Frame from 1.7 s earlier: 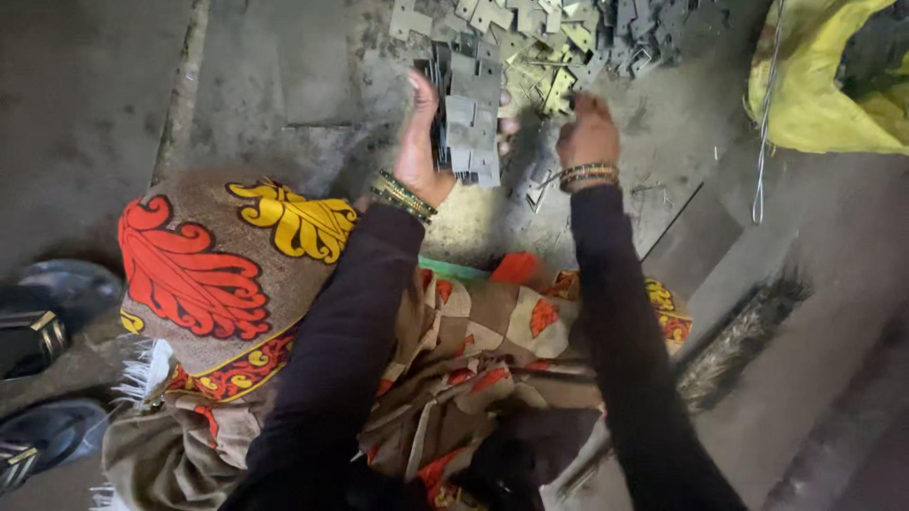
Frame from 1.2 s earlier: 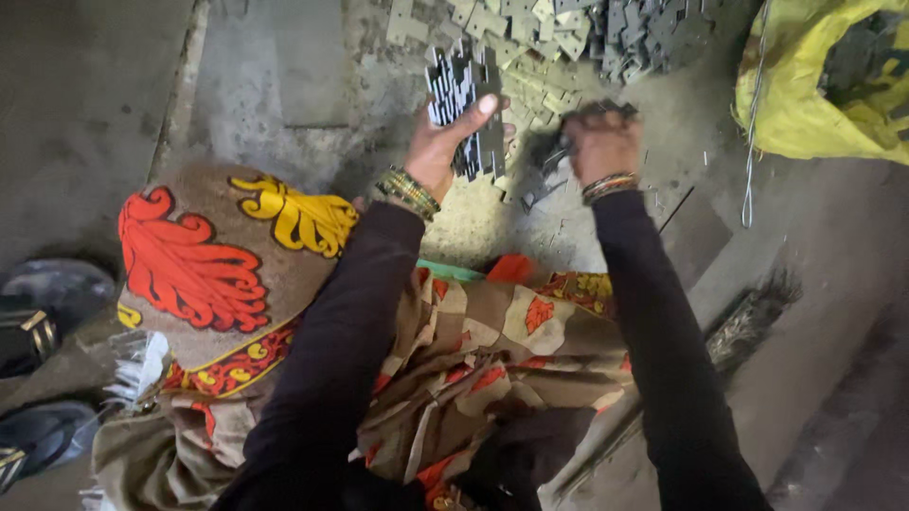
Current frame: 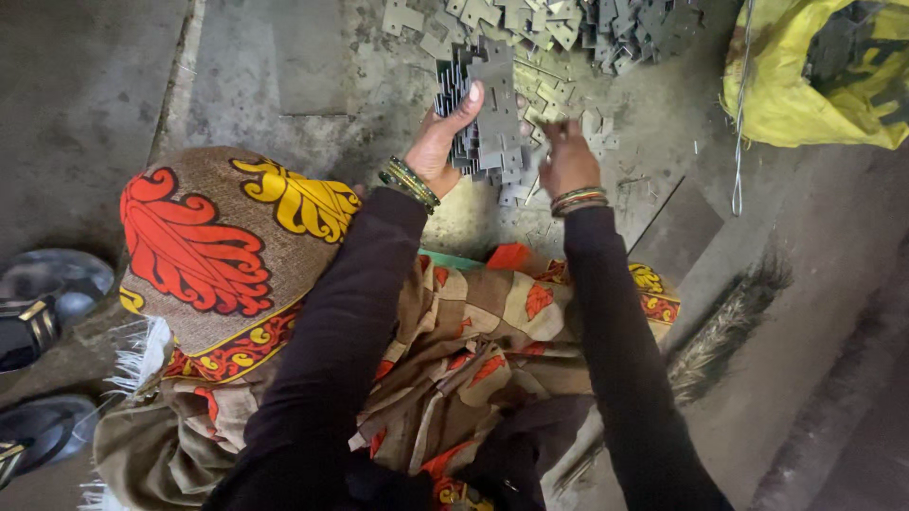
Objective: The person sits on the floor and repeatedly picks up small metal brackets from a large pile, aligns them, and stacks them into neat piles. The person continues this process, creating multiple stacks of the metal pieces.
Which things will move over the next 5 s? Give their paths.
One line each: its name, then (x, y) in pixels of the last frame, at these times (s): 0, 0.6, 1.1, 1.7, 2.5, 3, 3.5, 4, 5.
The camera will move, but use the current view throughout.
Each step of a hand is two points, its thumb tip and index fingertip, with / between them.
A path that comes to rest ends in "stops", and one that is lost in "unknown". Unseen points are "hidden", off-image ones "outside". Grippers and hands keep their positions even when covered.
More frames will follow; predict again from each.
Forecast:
stack of metal brackets: (479, 109) (490, 140) (448, 91) (443, 79) (494, 107) (517, 142) (487, 106) (468, 96) (414, 115)
flat notched metal bracket: hidden (567, 71) (552, 119) hidden hidden hidden hidden hidden hidden
flat notched metal bracket: hidden hidden hidden hidden (599, 139) (594, 141) (580, 89) hidden hidden
left hand: (475, 96)/(490, 88) (477, 102)/(509, 111) (449, 84)/(460, 61) (406, 57)/(449, 44) (468, 85)/(511, 78) (501, 105)/(530, 113) (471, 88)/(490, 81) (410, 68)/(481, 57) (337, 103)/(383, 65)
right hand: (550, 159)/(547, 127) (569, 96)/(569, 63) (561, 125)/(568, 109) (487, 153)/(487, 123) (620, 146)/(628, 129) (593, 148)/(615, 126) (575, 132)/(589, 121) (575, 118)/(564, 89) (491, 172)/(506, 160)

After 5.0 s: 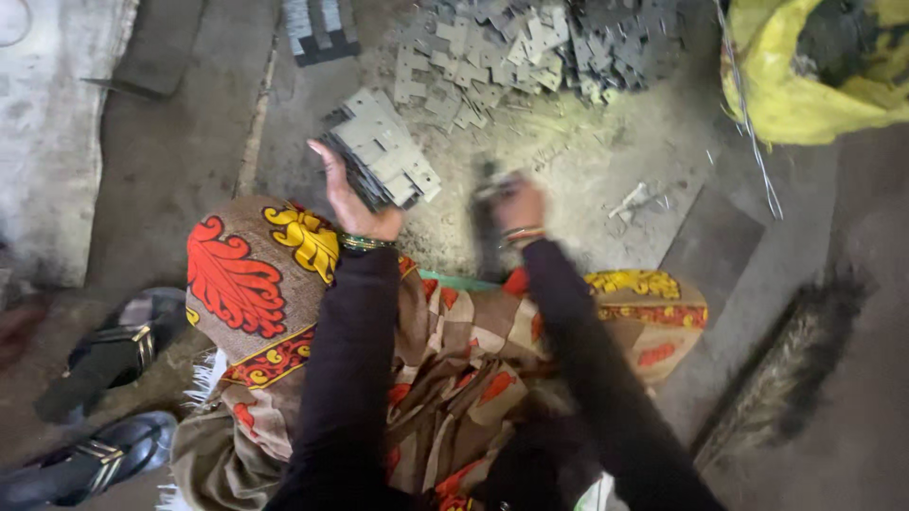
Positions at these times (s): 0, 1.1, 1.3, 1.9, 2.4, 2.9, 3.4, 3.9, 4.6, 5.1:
stack of metal brackets: (379, 150) (430, 160) (447, 176) (467, 201) (469, 195) (462, 182) (419, 133) (282, 93) (276, 82) (282, 112)
left hand: (311, 151)/(350, 117) (384, 150)/(430, 140) (455, 189)/(416, 160) (452, 228)/(450, 169) (452, 219)/(448, 161) (451, 220)/(446, 157) (399, 131)/(388, 102) (287, 141)/(213, 69) (295, 142)/(222, 48) (201, 209)/(125, 188)
right hand: (493, 197)/(506, 185) (416, 195)/(438, 151) (455, 214)/(459, 162) (475, 237)/(516, 181) (459, 229)/(498, 181) (472, 214)/(484, 151) (405, 174)/(411, 115) (320, 133)/(291, 59) (276, 71)/(293, 41) (408, 119)/(399, 92)

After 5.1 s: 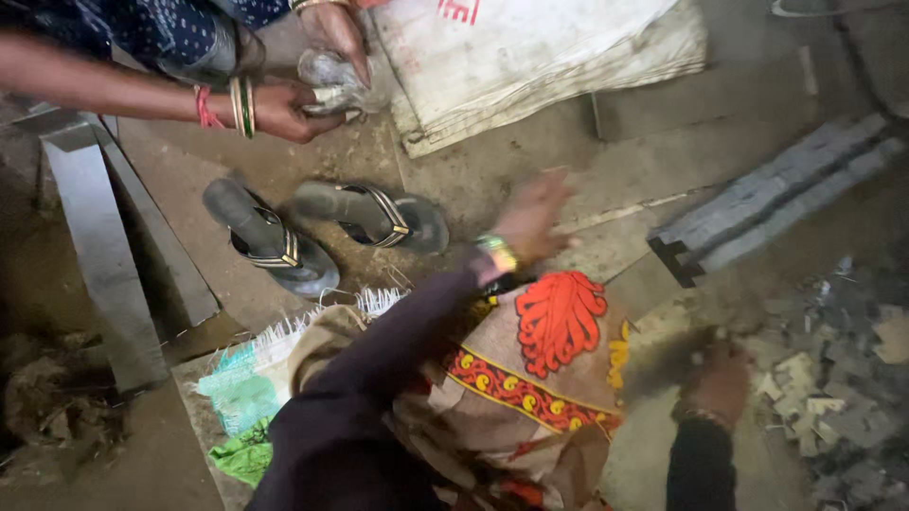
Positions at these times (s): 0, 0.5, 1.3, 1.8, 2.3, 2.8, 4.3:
left hand: (577, 244)/(573, 182) (655, 506)/(704, 488) (760, 434)/(835, 416) (821, 332)/(870, 306) unknown
right hand: (694, 359)/(715, 342) (662, 453)/(683, 446) (648, 307)/(679, 297) (664, 312)/(697, 298) (655, 409)/(686, 398) (616, 402)/(644, 389) outside

